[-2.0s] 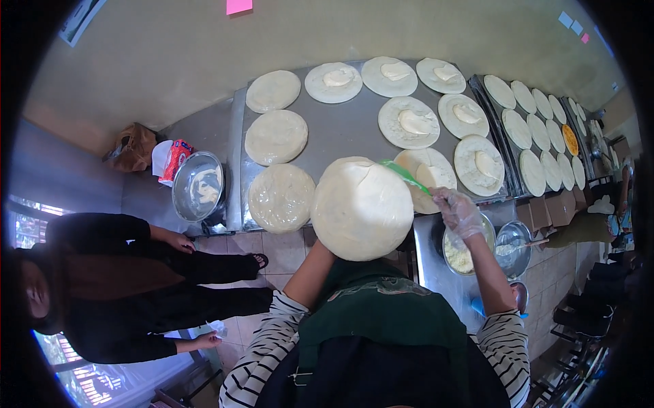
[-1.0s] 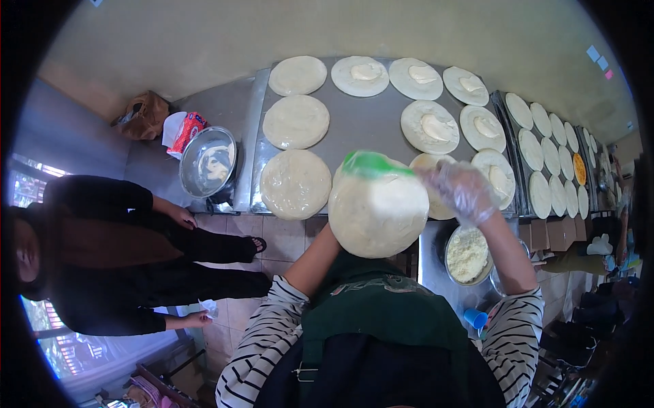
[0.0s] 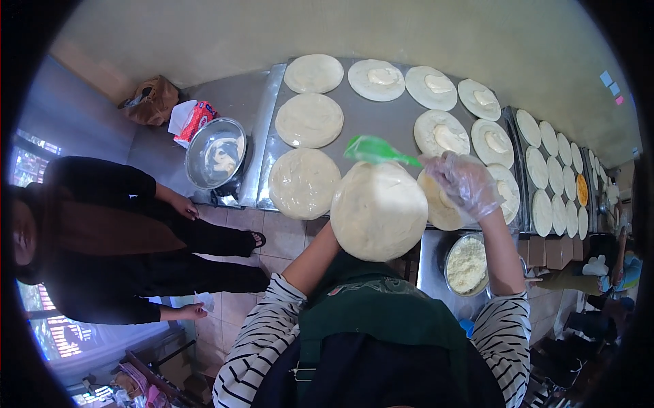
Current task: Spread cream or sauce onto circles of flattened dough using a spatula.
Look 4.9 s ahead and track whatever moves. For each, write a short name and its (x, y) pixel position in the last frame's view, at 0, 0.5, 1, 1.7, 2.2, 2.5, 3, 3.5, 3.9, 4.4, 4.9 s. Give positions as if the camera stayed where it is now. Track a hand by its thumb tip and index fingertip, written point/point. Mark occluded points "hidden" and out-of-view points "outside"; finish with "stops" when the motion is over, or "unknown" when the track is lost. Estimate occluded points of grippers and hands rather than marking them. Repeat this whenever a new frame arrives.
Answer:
green spatula: (382, 152) (408, 156) (414, 162) (405, 173) (355, 200) (378, 189) (450, 196) (447, 234) (435, 218) (446, 222) (452, 218)
flattened dough circle with cream: hidden (375, 204) (359, 192) (344, 181) (337, 154) (321, 150) (357, 144) (380, 122) (379, 131) stops
flattened dough circle with cream: (376, 80) (376, 80) (376, 80) (376, 80) (376, 80) (376, 80) (376, 80) (376, 80) (376, 80) (377, 81) (383, 64)
right hand: (434, 170)/(429, 159) (444, 186)/(440, 176) (449, 201)/(449, 193) (433, 218)/(434, 209) (414, 237)/(408, 220) (431, 235)/(424, 215) (463, 244)/(467, 232) (453, 279)/(459, 268) (446, 261)/(451, 251) (451, 267)/(458, 257) (449, 264)/(454, 257)

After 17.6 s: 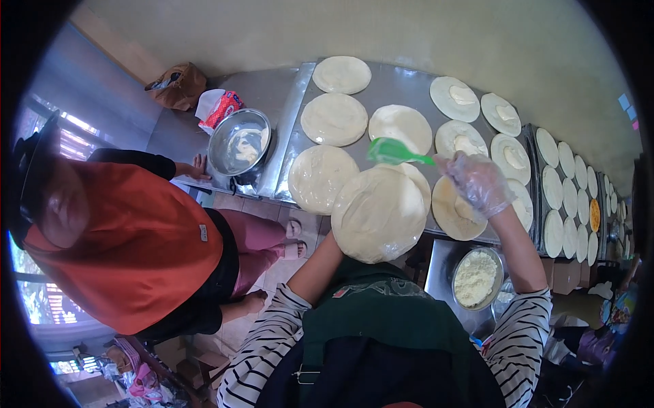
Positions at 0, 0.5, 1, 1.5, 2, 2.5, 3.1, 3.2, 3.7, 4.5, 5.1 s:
green spatula: (401, 153) (388, 180) (382, 194) (428, 175) (414, 188) (428, 158) (413, 195) (430, 180) (426, 182) (405, 218) (421, 221)
flattened dough circle with cream: hidden hidden (378, 216) (368, 211) (362, 204) (364, 198) (355, 190) (356, 194) (357, 185) (351, 170) (351, 167)
right hand: (452, 177)/(436, 163) (451, 193)/(432, 179) (443, 200)/(435, 186) (461, 208)/(459, 199) (452, 226)/(454, 218) (451, 203)/(452, 194) (444, 233)/(446, 220) (449, 227)/(452, 214) (444, 234)/(449, 221) (437, 255)/(440, 245) (451, 257)/(452, 247)

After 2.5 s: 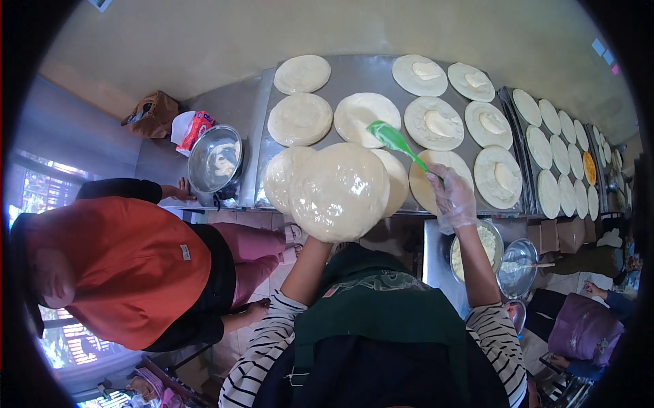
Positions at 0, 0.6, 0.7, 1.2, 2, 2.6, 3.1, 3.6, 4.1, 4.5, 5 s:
green spatula: (393, 140) (385, 180) (400, 161) (395, 164) (379, 205) (397, 205) (448, 201) (439, 186) (442, 184) (443, 183) (440, 174)
flattened dough circle with cream: (339, 192) (328, 186) (331, 189) (331, 180) (322, 166) (322, 163) (351, 96) (365, 77) (368, 72) (356, 72) (356, 72)
left hand: (322, 184)/(343, 176) (314, 184)/(334, 176) (315, 186)/(336, 178) (316, 181)/(335, 171) (307, 173)/(325, 162) (304, 165)/(321, 153) (327, 91)/(342, 80) (348, 84)/(358, 69) (342, 90)/(357, 77) (327, 100)/(348, 110) (308, 141)/(329, 149)
right hand: (426, 181)/(426, 172) (424, 213)/(424, 199) (429, 205)/(429, 192) (424, 214)/(426, 200) (420, 237)/(420, 226) (437, 236)/(434, 226) (462, 244)/(466, 230) (451, 227)/(455, 214) (451, 225)/(456, 213) (454, 225)/(459, 216) (453, 216)/(458, 205)

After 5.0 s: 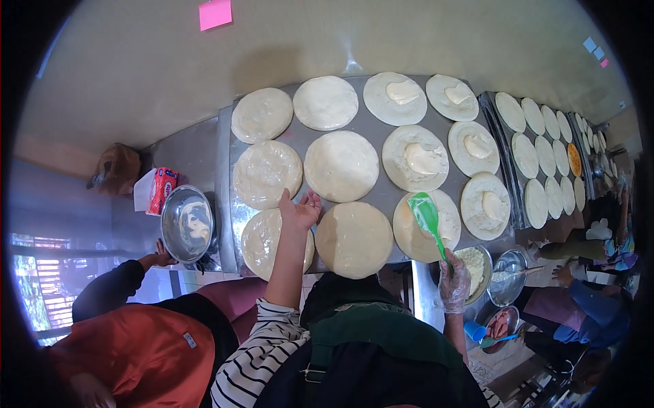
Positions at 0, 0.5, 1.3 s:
green spatula: (428, 219) (439, 217) (457, 263)
left hand: (281, 190)/(305, 194) (339, 127)/(358, 133) (376, 81)/(393, 77)
right hand: (442, 263)/(448, 253) (449, 265)/(454, 257) (443, 303)/(451, 295)

